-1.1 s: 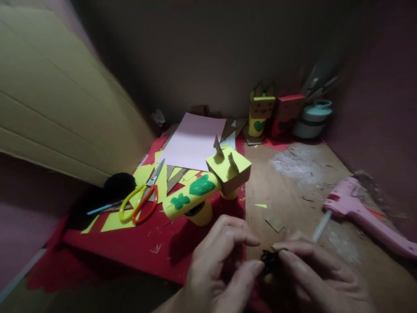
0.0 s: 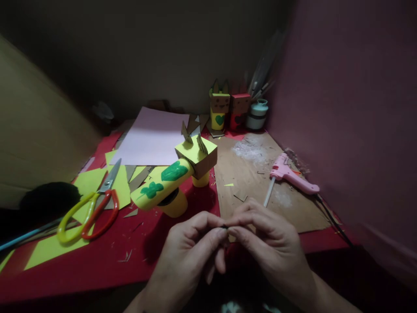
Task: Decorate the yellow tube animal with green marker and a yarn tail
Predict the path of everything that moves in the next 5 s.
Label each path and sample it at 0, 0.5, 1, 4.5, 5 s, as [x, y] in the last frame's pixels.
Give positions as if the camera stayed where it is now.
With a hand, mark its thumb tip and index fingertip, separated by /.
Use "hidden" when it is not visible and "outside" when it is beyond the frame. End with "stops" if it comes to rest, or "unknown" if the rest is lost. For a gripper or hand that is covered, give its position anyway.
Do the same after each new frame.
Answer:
bundle of black yarn strands: [225, 228] [217, 229] [211, 229] hidden hidden
left hand: [229, 226]/[231, 237] [214, 229]/[221, 232] [202, 230]/[210, 225] [177, 216]/[181, 209] [176, 216]/[180, 203]
right hand: [232, 226]/[224, 231] [231, 218]/[222, 212] [227, 220]/[222, 226] unknown

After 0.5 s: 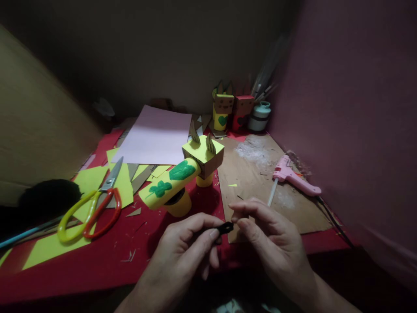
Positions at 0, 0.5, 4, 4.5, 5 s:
bundle of black yarn strands: [224, 229] [219, 228] hidden hidden [160, 227]
left hand: [222, 228]/[227, 232] [209, 229]/[217, 225] [182, 216]/[185, 209] [181, 215]/[184, 203] [169, 221]/[168, 206]
right hand: [240, 217]/[230, 211] [235, 220]/[231, 225] unknown

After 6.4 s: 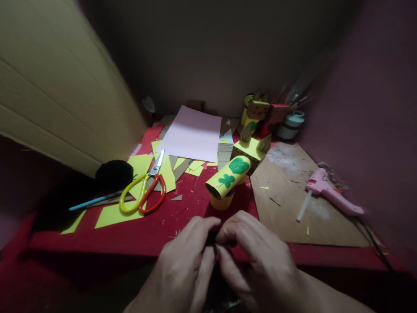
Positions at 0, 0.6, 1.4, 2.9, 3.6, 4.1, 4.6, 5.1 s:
bundle of black yarn strands: [213, 238] [220, 244] [192, 179] [192, 174] [193, 173] [193, 173] [205, 192] [205, 192]
left hand: [211, 243]/[226, 228] [215, 249]/[227, 247] [201, 197]/[213, 184] [199, 196]/[211, 186] [203, 195]/[211, 185] [204, 195]/[212, 185] [190, 202]/[197, 179] [192, 217]/[198, 210]
right hand: [224, 241]/[219, 248] [231, 242]/[228, 252] [219, 200]/[225, 202] [223, 196]/[221, 204] [223, 197]/[220, 203] [223, 196]/[221, 203] [220, 199]/[222, 205] [223, 200]/[225, 206]

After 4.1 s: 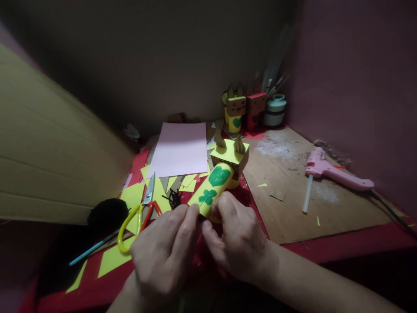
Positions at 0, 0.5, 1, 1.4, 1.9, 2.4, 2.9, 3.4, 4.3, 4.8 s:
yellow tube animal with green markings on its back: [220, 179] [219, 179] [219, 179] [220, 178] [219, 178] [219, 179] [221, 177] [208, 187] [215, 183] [216, 179]
bundle of black yarn strands: [175, 199] [190, 218] [190, 218] [190, 218] [190, 218] [190, 218] [190, 218] [156, 216] [168, 171] [182, 161]
left hand: [193, 219]/[197, 206] [178, 232]/[176, 208] [182, 249]/[188, 238] [183, 249]/[189, 242] [180, 249]/[183, 237] [183, 244]/[190, 241] [209, 236]/[205, 226] [192, 221]/[194, 215] [186, 220]/[187, 210] [188, 219]/[189, 210]
right hand: [211, 215]/[211, 224] [210, 219]/[212, 226] [213, 219]/[215, 227] [212, 220]/[214, 227] [214, 221]/[217, 230] [223, 220]/[226, 228] [239, 172]/[237, 172] [230, 204]/[224, 195] [228, 219]/[220, 197] [227, 216]/[220, 189]

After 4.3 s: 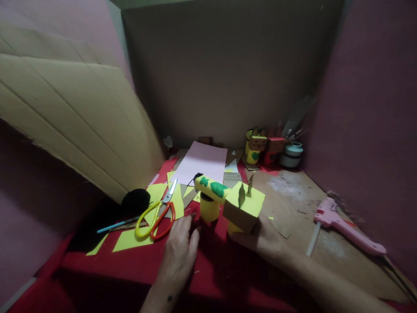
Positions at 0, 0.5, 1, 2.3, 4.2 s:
yellow tube animal with green markings on its back: [229, 200] [230, 197] [226, 200] [216, 170] [207, 128]
bundle of black yarn strands: [197, 179] [208, 174] [212, 169] hidden hidden
left hand: [196, 226]/[197, 218] [198, 225]/[199, 219] [205, 227]/[199, 211] [214, 187]/[210, 159] [203, 129]/[203, 118]

